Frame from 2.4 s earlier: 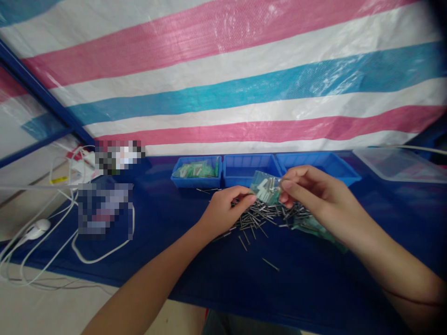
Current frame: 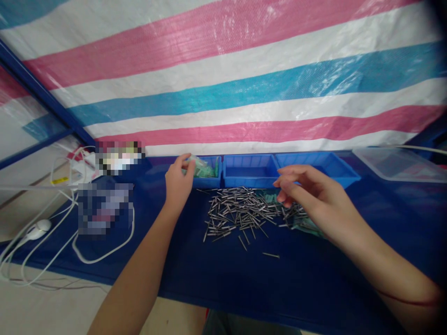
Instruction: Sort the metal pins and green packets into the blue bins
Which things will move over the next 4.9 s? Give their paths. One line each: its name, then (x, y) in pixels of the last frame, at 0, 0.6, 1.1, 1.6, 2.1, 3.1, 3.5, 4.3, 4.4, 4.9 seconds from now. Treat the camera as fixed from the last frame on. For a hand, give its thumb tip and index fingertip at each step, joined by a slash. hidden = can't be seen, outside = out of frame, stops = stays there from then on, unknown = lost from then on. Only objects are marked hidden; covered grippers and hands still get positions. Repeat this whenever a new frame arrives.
green plastic packet: (305, 223) (305, 223) (309, 220) (299, 212) (269, 208) (261, 190) (260, 190) (193, 166) stops
left hand: (194, 162)/(191, 154) (243, 195)/(246, 189) (264, 217)/(267, 214) (264, 216)/(267, 210) (258, 202)/(260, 200) (247, 190)/(250, 191) (250, 192)/(250, 189) (184, 160)/(184, 156) (184, 163)/(184, 159) (200, 168)/(199, 164)
right hand: (282, 182)/(280, 176) (300, 222)/(300, 211) (306, 232)/(304, 217) (297, 208)/(297, 211) (276, 204)/(276, 209) (281, 192)/(275, 191) (280, 190)/(275, 185) (287, 186)/(281, 179) (288, 189)/(282, 183) (314, 241)/(313, 220)

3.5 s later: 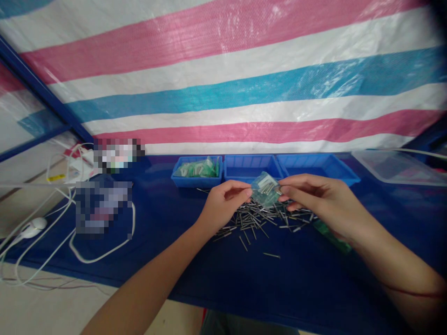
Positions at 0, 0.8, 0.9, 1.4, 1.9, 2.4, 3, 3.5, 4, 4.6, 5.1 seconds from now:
green plastic packet: (265, 190) (195, 165) (196, 165) (197, 167) (197, 167) (197, 167) (197, 167) (197, 167) (197, 167) (197, 167) hidden
green plastic packet: (332, 236) (332, 236) (332, 236) (333, 235) (316, 212) (262, 195) (261, 189) (265, 186) (261, 189) (258, 192) (194, 158)
left hand: (253, 192)/(252, 189) (185, 159)/(185, 155) (185, 162)/(186, 158) (202, 167)/(201, 163) (249, 195)/(249, 179) (245, 189)/(248, 195) (246, 192)/(248, 193) (249, 191)/(248, 192) (249, 194)/(248, 186) (247, 191)/(248, 193) (186, 158)/(184, 153)
right hand: (283, 190)/(278, 185) (291, 187)/(284, 180) (292, 189)/(285, 183) (315, 242)/(314, 220) (324, 212)/(311, 203) (272, 191)/(270, 183) (277, 190)/(275, 192) (287, 181)/(282, 186) (275, 192)/(276, 184) (275, 195)/(272, 186) (278, 193)/(274, 184)

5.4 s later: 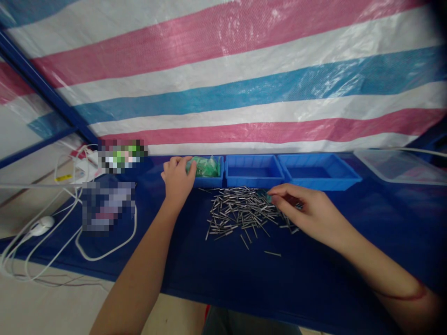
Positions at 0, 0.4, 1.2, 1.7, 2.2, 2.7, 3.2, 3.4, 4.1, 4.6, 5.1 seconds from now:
green plastic packet: (267, 197) (267, 197) (271, 194) (266, 192) (265, 186) (265, 181) (256, 179) (196, 144) (197, 165) stops
pile of metal pins: (249, 211) (249, 211) (249, 211) (249, 211) (249, 211) (249, 211) (249, 211) (249, 211) (249, 211) (259, 211) (256, 214)
left hand: (195, 164)/(193, 159) (253, 202)/(255, 195) (268, 228)/(267, 204) (257, 199)/(254, 200) (252, 192)/(248, 198) (247, 187)/(250, 184) (235, 178)/(236, 174) (187, 152)/(186, 148) (216, 208)/(206, 188) (234, 226)/(220, 194) (244, 252)/(235, 198)
right hand: (274, 200)/(268, 199) (304, 193)/(296, 197) (285, 190)/(284, 193) (285, 189)/(285, 193) (281, 188)/(283, 195) (285, 185)/(280, 187) (284, 187)/(281, 178) (295, 182)/(290, 172) (304, 229)/(302, 198) (293, 234)/(290, 197) (285, 264)/(269, 204)

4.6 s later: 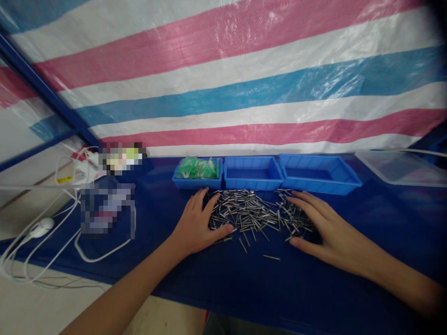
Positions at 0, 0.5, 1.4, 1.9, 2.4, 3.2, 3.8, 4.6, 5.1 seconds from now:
pile of metal pins: (257, 214) (255, 217) (263, 217) (260, 219) (260, 219) (260, 223) (259, 222) (255, 216) (260, 216)
left hand: (232, 229)/(219, 196) (242, 256)/(234, 201) (264, 237)/(253, 198) (247, 185)/(252, 181) (246, 186)/(252, 182) (269, 292)/(264, 223) (270, 248)/(262, 210) (269, 227)/(261, 200) (252, 205)/(254, 190)
right hand: (292, 238)/(289, 200) (284, 269)/(267, 207) (272, 225)/(267, 195) (296, 188)/(291, 184) (295, 186)/(288, 182) (275, 238)/(270, 203) (262, 230)/(256, 206) (264, 208)/(259, 202) (275, 211)/(266, 210)

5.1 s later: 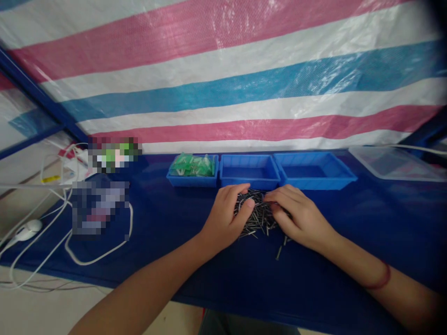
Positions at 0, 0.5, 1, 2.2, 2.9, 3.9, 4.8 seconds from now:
metal pin: hidden hidden (261, 206) (263, 166) (250, 170) stops
metal pin: hidden hidden hidden hidden hidden (249, 208) (253, 200)
left hand: (250, 202)/(252, 187) (248, 199)/(252, 193) (260, 214)/(258, 211) (250, 206)/(250, 196) (251, 222)/(245, 219) (245, 206)/(245, 209) (252, 205)/(250, 206)
right hand: (273, 208)/(264, 207) (257, 222)/(252, 223) (268, 210)/(263, 206) (270, 173)/(266, 174) (272, 193)/(267, 197) (252, 212)/(249, 215) (260, 203)/(255, 202)

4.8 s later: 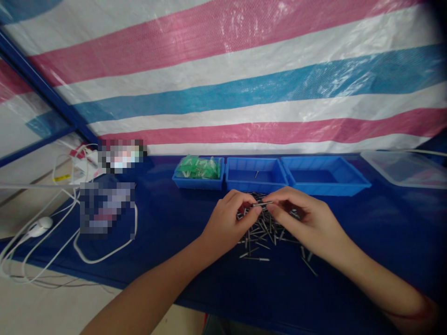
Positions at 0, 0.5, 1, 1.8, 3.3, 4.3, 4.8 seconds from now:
metal pin: (261, 205) (268, 177) (264, 175) stops
metal pin: hidden hidden hidden hidden (262, 196) (273, 175) (273, 175)
left hand: (260, 210)/(257, 211) (255, 209)/(256, 203) (250, 220)/(253, 219) (257, 222)/(254, 221) (260, 211)/(260, 203) (261, 222)/(257, 220) (269, 230)/(263, 226)
right hand: (269, 208)/(263, 207) (273, 182)/(273, 180) (278, 197)/(275, 199) (270, 209)/(267, 212) (270, 199)/(271, 200) (273, 203)/(268, 201) (273, 205)/(269, 206)

